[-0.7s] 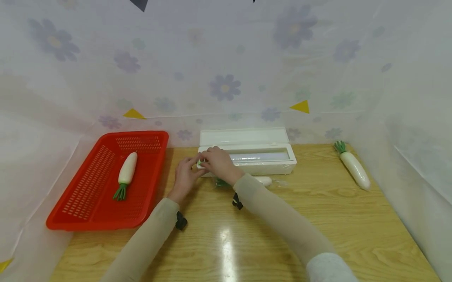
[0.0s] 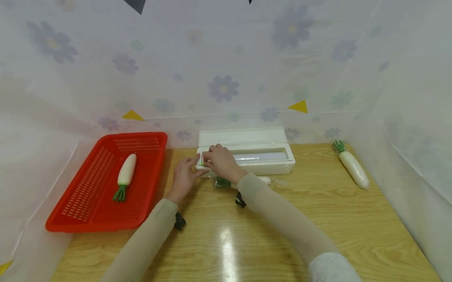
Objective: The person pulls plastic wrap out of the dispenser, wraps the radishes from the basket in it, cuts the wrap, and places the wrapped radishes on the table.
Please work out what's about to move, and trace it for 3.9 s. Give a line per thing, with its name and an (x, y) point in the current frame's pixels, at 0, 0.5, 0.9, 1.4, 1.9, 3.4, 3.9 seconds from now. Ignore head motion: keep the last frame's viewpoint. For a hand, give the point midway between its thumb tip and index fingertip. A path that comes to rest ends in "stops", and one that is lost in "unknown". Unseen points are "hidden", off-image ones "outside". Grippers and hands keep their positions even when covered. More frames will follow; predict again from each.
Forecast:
small green slide cutter: (203, 164) (204, 163) (218, 163) (228, 162) (245, 162) (285, 159) (289, 158)
right hand: (206, 164) (208, 164) (221, 163) (230, 163) (247, 163) (289, 160) (292, 160)

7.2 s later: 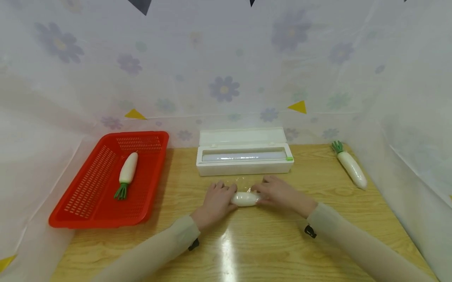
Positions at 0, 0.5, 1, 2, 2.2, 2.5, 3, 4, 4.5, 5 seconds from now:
white radish with green leaves: (244, 199) (244, 196) (244, 191) (243, 197) (242, 193) (243, 191) (242, 187) (243, 195) (243, 189) (243, 197)
left hand: (239, 199) (240, 199) (240, 192) (235, 199) (236, 195) (235, 192) (234, 189) (235, 194) (233, 191) (232, 199)

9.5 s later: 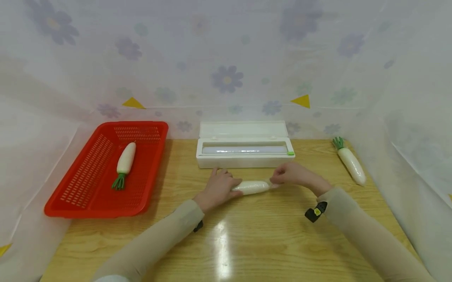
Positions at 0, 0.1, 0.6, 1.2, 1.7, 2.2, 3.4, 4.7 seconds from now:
right hand: (276, 182) (274, 183) (265, 184) (270, 184) (262, 184) (262, 181) (261, 182) (260, 185)

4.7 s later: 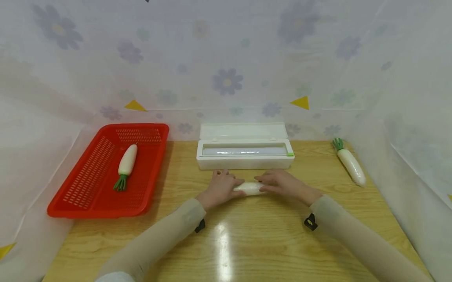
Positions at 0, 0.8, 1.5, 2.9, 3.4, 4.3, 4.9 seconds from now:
left hand: (248, 188) (242, 187) (220, 185) (215, 184) (216, 184) (214, 191) (217, 187)
right hand: (260, 185) (256, 185) (255, 183) (255, 183) (255, 185) (260, 196) (261, 188)

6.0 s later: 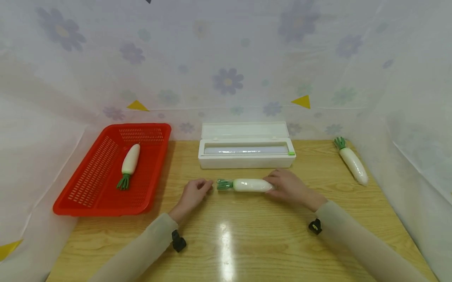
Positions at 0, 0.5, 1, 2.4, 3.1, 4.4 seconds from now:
white radish with green leaves: (246, 185) (288, 154) (330, 151) (331, 158) (327, 149) (327, 149)
left hand: (214, 185) (218, 185) (218, 186) (218, 188) (214, 160) (212, 151)
right hand: (266, 187) (305, 164) (342, 169) (342, 174) (308, 149) (279, 151)

